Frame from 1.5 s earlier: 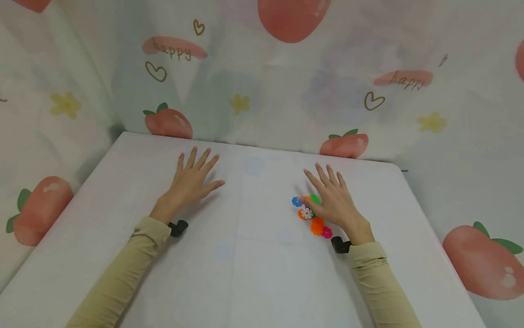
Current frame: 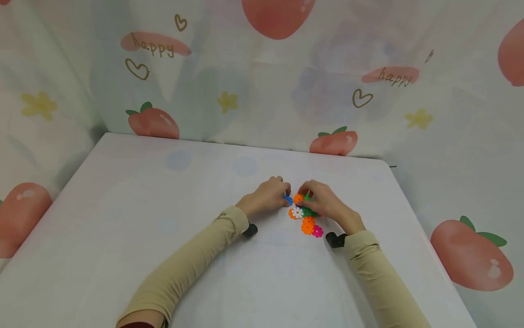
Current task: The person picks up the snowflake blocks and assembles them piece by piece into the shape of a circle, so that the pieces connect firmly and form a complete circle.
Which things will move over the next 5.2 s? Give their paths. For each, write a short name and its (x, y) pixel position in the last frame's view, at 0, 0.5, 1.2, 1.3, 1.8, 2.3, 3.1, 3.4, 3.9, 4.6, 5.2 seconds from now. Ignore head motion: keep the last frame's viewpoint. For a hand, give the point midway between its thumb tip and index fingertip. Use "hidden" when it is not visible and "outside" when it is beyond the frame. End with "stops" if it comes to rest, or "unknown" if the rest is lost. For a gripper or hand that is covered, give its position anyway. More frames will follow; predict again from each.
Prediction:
blue snowflake block: (288, 200) (283, 198) (266, 191) (263, 190) (256, 191) (247, 196) (243, 209) stops
orange snowflake block: (298, 199) (293, 200) (275, 191) (273, 191) (263, 192) (256, 194) (248, 199) stops
white snowflake block: (297, 212) (297, 212) (297, 212) (297, 212) (297, 212) (297, 212) (297, 212) (297, 212) (296, 212) (285, 207) (266, 199)
left hand: (298, 201) (293, 198) (274, 191) (272, 191) (264, 191) (261, 191) (256, 197) stops
right hand: (307, 200) (302, 198) (286, 189) (284, 188) (274, 188) (268, 189) (280, 193) (295, 202) (307, 212) (296, 204) (275, 199)

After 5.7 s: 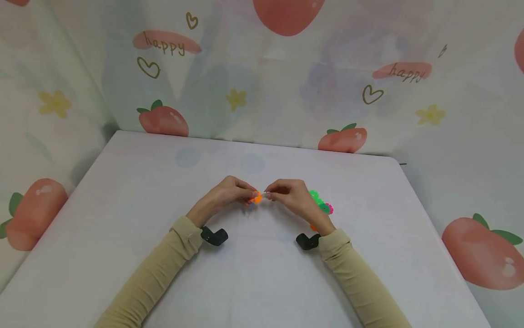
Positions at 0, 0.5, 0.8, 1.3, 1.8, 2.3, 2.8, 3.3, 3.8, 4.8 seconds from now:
blue snowflake block: (250, 202) (249, 209) (251, 210) (253, 216) (251, 213) (252, 212) (253, 211) (253, 211) (252, 213) (251, 207)
orange snowflake block: (301, 212) (301, 212) (301, 212) (301, 212) (301, 212) (303, 210) (298, 208) (279, 196) (267, 192) (264, 188)
right hand: (275, 194) (273, 199) (273, 198) (271, 198) (293, 196) (312, 210) (305, 209) (288, 195) (279, 189) (273, 185)

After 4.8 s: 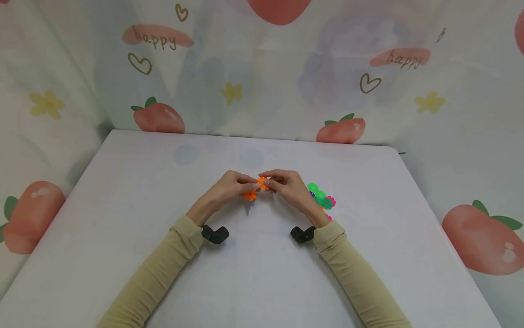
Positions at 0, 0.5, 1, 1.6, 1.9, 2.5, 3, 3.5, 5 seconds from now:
blue snowflake block: (250, 202) (253, 217) (254, 217) (253, 218) (253, 217) (254, 217) (254, 217) (254, 218) (249, 221)
orange snowflake block: (250, 195) (249, 207) (249, 208) (248, 208) (248, 208) (248, 208) (249, 207) (249, 208) (246, 211)
orange snowflake block: (262, 183) (258, 191) (255, 190) (253, 190) (254, 190) (255, 190) (255, 189) (255, 190) (255, 194)
light green snowflake block: (312, 188) (312, 188) (311, 187) (311, 187) (311, 187) (307, 185) (288, 189) (273, 188) (261, 191)
right hand: (271, 180) (269, 184) (294, 188) (321, 186) (323, 186) (317, 184) (299, 188) (283, 189) (272, 189)

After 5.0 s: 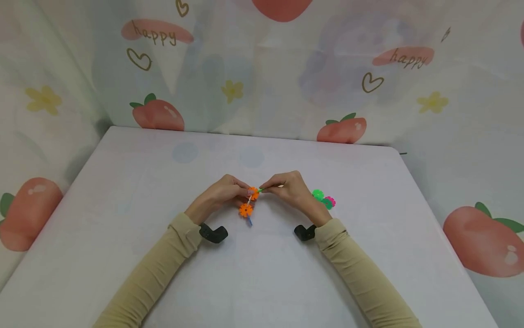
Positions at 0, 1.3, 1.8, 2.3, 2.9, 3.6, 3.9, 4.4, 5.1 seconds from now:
orange snowflake block: (316, 218) (316, 218) (316, 218) (316, 218) (315, 215) (276, 188) (265, 184) (261, 185) (261, 186)
right hand: (272, 189) (271, 193) (285, 188) (317, 204) (322, 214) (284, 186) (274, 181) (269, 180) (267, 182)

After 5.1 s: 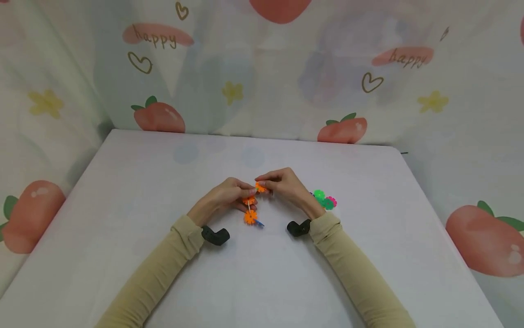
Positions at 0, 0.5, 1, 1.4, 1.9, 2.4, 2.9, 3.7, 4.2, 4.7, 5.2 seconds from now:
orange snowflake block: (261, 187) (260, 187) (255, 187) (253, 187) (253, 188) (252, 189) stops
orange snowflake block: (317, 213) (317, 213) (317, 213) (317, 213) (317, 213) (319, 213) (306, 204) (269, 186) (261, 185) stops
right hand: (268, 182) (271, 182) (272, 182) (298, 190) (326, 206) (328, 212) (313, 201) (279, 188) (272, 186) (271, 185) (268, 187)

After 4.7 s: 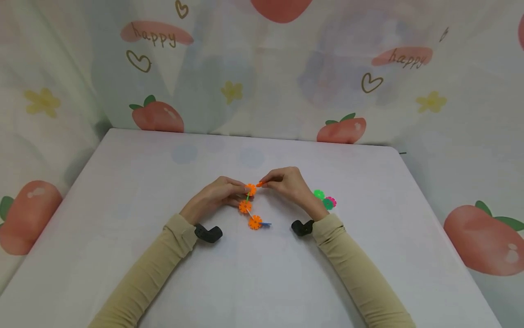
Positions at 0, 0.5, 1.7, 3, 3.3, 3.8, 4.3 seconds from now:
purple snowflake block: hidden hidden hidden (303, 193) (294, 187) (269, 183) (261, 181)
right hand: (271, 185) (267, 187) (303, 188) (313, 191) (302, 185) (278, 181) (270, 180)

